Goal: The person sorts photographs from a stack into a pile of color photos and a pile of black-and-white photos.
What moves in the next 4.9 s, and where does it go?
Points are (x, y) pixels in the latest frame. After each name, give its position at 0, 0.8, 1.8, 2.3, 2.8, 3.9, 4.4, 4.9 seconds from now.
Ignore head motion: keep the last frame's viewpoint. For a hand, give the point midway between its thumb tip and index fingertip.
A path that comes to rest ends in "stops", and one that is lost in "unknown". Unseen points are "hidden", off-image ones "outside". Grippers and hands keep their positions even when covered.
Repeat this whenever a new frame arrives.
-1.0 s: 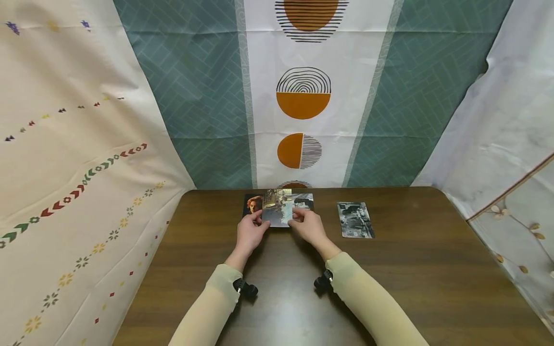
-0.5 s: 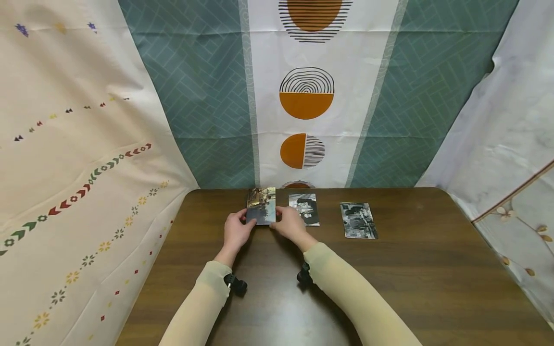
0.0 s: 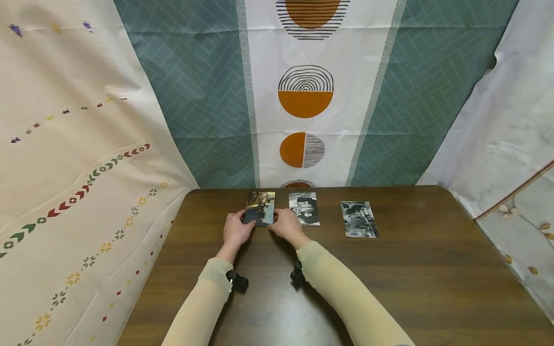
left hand: (247, 215) (246, 216) (246, 216) (249, 212) (283, 216) (344, 231) stops
right hand: (267, 222) (267, 219) (267, 218) (283, 215) (306, 220) (375, 223) stops

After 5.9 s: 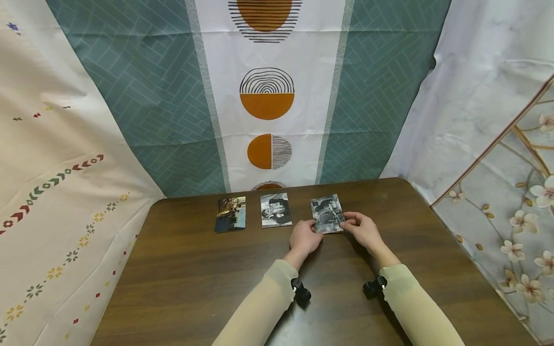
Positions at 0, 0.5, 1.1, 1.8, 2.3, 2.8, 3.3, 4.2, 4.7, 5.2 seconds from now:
grayish black-and-white photo: (328, 213) (327, 213) (322, 212) (300, 210) (274, 209) stops
left hand: (315, 228) (315, 228) (310, 223) (289, 221) (263, 220) stops
right hand: (340, 219) (341, 220) (335, 219) (312, 218) (284, 218) stops

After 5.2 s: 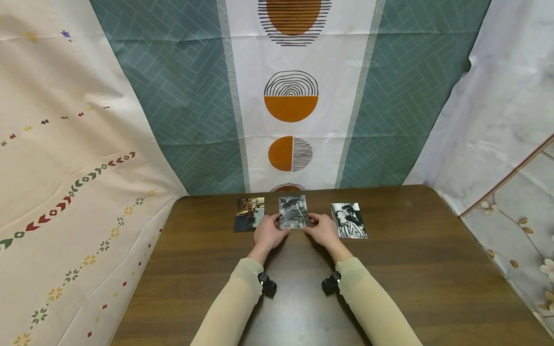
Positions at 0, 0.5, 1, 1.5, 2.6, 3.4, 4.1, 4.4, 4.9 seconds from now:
black-and-white photo of people with striped clothing: (349, 220) (349, 220) (349, 220) (349, 220) (350, 220) (349, 217) (338, 213) (319, 210) (294, 208)
left hand: (282, 221) (282, 222) (280, 223) (300, 223) (333, 226) (334, 227) (323, 222) (305, 217) (281, 215)
right hand: (303, 222) (304, 223) (307, 224) (323, 225) (362, 228) (362, 229) (349, 224) (331, 220) (306, 216)

